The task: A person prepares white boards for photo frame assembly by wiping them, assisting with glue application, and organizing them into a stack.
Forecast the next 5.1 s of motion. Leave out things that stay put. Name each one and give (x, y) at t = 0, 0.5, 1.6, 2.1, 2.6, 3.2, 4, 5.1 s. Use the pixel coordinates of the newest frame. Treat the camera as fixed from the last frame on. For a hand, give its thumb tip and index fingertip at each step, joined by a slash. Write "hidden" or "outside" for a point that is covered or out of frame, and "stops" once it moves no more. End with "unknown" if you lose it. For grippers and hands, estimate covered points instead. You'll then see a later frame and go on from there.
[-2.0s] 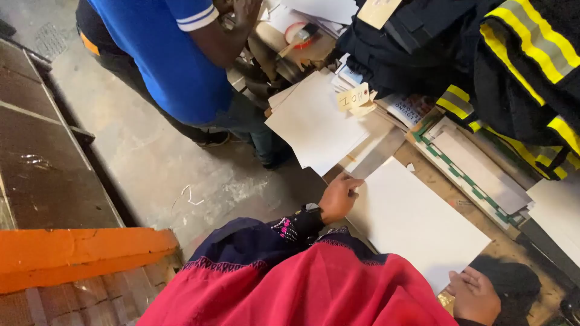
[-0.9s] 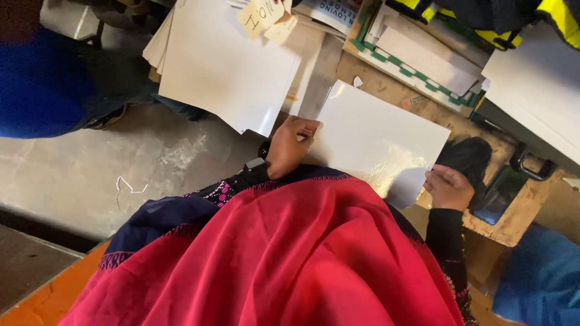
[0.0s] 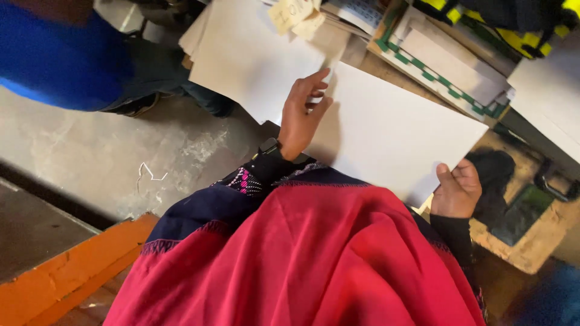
glossy white board: (394, 134) (379, 129) (348, 127) (339, 120) (341, 119) (344, 121) (344, 131) (343, 132)
left hand: (328, 98)/(326, 71) (295, 94)/(298, 78) (273, 87)/(267, 88) (255, 78)/(251, 75) (259, 82)/(253, 77) (254, 117)/(244, 109) (266, 131)/(260, 115) (278, 120)/(265, 107)
right hand: (441, 166)/(449, 161) (428, 156)/(439, 149) (404, 146)/(416, 139) (395, 140)/(408, 134) (402, 139)/(412, 133) (403, 139)/(414, 133) (396, 142)/(407, 134) (399, 144)/(408, 137)

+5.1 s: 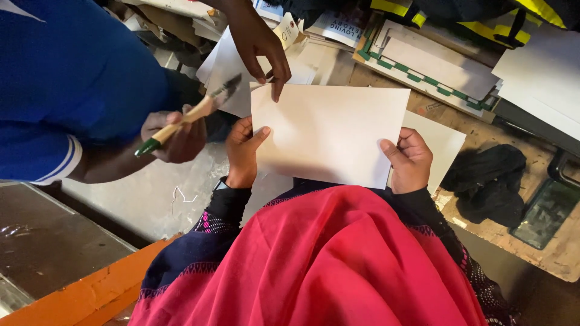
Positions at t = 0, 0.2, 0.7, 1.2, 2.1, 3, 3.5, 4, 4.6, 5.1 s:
glossy white board: (328, 134) (330, 134) (331, 134) (331, 138) (348, 137) (397, 146) (408, 170) (398, 167) (393, 153) (393, 153)
black wiping cloth: (488, 183) (488, 183) (488, 183) (488, 183) (488, 183) (488, 183) (488, 183) (488, 183) (512, 166) (349, 93)
left hand: (270, 128)/(259, 117) (272, 125)/(261, 114) (272, 124)/(251, 103) (281, 136)/(263, 111) (292, 151)/(278, 125) (334, 161)/(328, 148) (400, 184)/(407, 145) (395, 153)/(383, 102) (345, 181)/(356, 171) (347, 183)/(350, 174)
right hand: (381, 140)/(390, 133) (381, 141)/(390, 133) (383, 142)/(393, 133) (386, 144)/(395, 137) (402, 147)/(414, 140) (454, 161)/(468, 154) (454, 190)/(467, 183) (451, 190)/(461, 181) (523, 164)/(522, 155) (345, 99)/(353, 99)

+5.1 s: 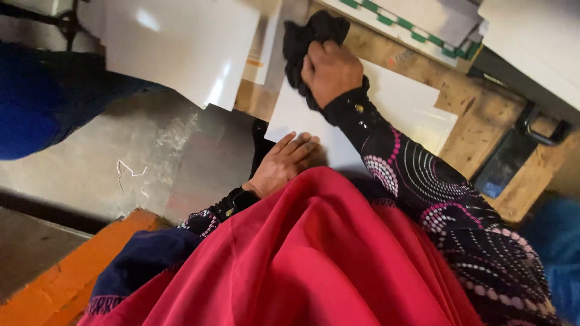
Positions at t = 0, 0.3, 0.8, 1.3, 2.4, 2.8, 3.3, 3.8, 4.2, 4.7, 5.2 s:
black wiping cloth: (310, 50) (356, 31) (330, 87) (452, 132) (463, 153) stops
wooden paintbrush with green tip: hidden hidden hidden hidden outside outside (239, 67) outside outside outside outside
left hand: (316, 166)/(317, 155) (313, 171)/(318, 153) (306, 166)/(313, 150) (302, 171)/(314, 147) outside outside (215, 116)/(206, 102) (393, 226)/(400, 205) (411, 196)/(429, 188) (423, 189)/(434, 194) (416, 179)/(421, 177)
right hand: (306, 60)/(316, 59) (369, 26)/(375, 33) (330, 108)/(316, 86) (469, 134)/(478, 123) (401, 181)/(399, 190) (403, 184)/(406, 171) (339, 178)/(343, 163) (424, 238)/(422, 231) (499, 320)/(484, 316) (484, 275)/(479, 272) (463, 226)/(459, 229)

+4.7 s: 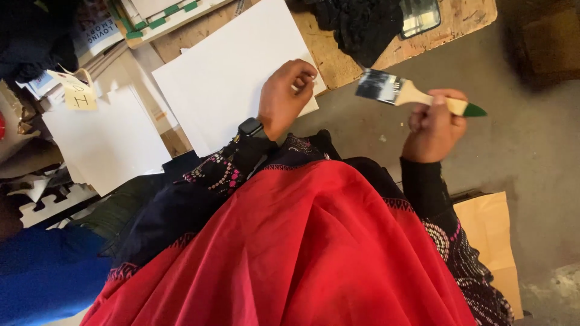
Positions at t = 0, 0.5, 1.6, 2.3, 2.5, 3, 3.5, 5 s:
wooden paintbrush with green tip: (417, 94) (359, 83) (358, 85) (225, 96) (141, 119) outside hidden hidden
left hand: (308, 82)/(315, 78) (298, 81)/(298, 76) (277, 119)/(287, 70) (239, 135)/(245, 112) (160, 135)/(175, 133) (18, 133)/(22, 133) (58, 78)/(62, 77) (231, 134)/(198, 69)
right hand: (439, 97)/(433, 99) (369, 77)/(369, 82) (370, 77)/(372, 80) (257, 114)/(253, 98) (179, 121)/(178, 117) (188, 137)/(180, 112) (227, 131)/(225, 117) (366, 64)/(373, 48)

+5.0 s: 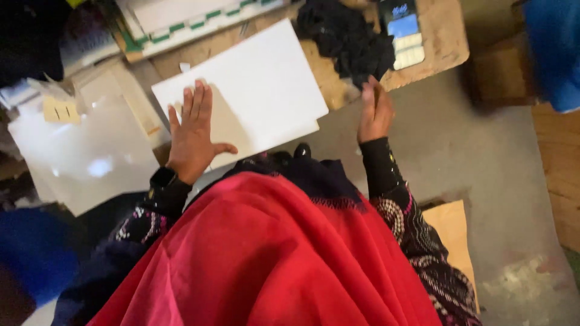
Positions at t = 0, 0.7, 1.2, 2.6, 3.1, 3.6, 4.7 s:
black wiping cloth: (349, 41) (339, 28) (271, 110) (288, 13) (300, 60) (304, 55) (214, 87)
left hand: (239, 152)/(209, 87) (230, 149)/(198, 86) (229, 150)/(197, 87) (224, 156)/(191, 90) (225, 155)/(193, 90) (227, 155)/(195, 88) (205, 157)/(149, 132)
right hand: (368, 92)/(372, 76) (336, 47)/(340, 9) (282, 134)/(265, 118) (303, 23)/(297, 18) (285, 55)/(297, 44) (288, 28)/(305, 23) (192, 127)/(177, 92)

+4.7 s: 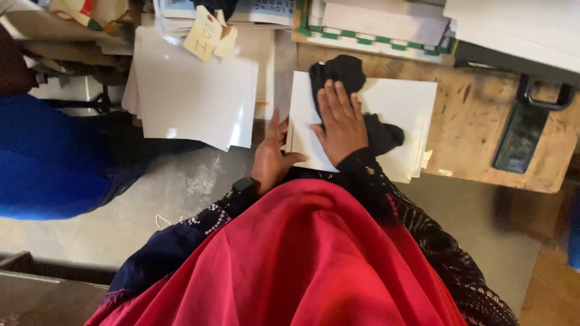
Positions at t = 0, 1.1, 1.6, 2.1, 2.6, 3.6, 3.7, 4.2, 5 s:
glossy white board: (367, 122) (367, 122) (367, 122) (367, 122) (367, 122) (381, 132) (383, 131) (403, 126) (438, 133)
small stack of white boards: hidden hidden hidden hidden hidden (307, 127) (306, 126) (322, 131) (322, 148)
black wiping cloth: (353, 104) (324, 167) (457, 153) (356, 186) (479, 114) (495, 129) stops
left hand: (308, 157)/(273, 109) (310, 128)/(314, 80) (301, 154)/(289, 113) (307, 160)/(285, 113) (302, 138)/(294, 121) (323, 121)/(295, 122) (323, 126)/(290, 121) (330, 132)/(309, 127) (259, 164)/(267, 167)
right hand: (310, 124)/(320, 90) (307, 192)/(290, 179) (463, 163)/(472, 144) (345, 213)/(325, 197) (476, 124)/(495, 106) (438, 143)/(439, 144) (440, 143)/(440, 144) (464, 149)/(466, 147) (488, 154)/(500, 149)

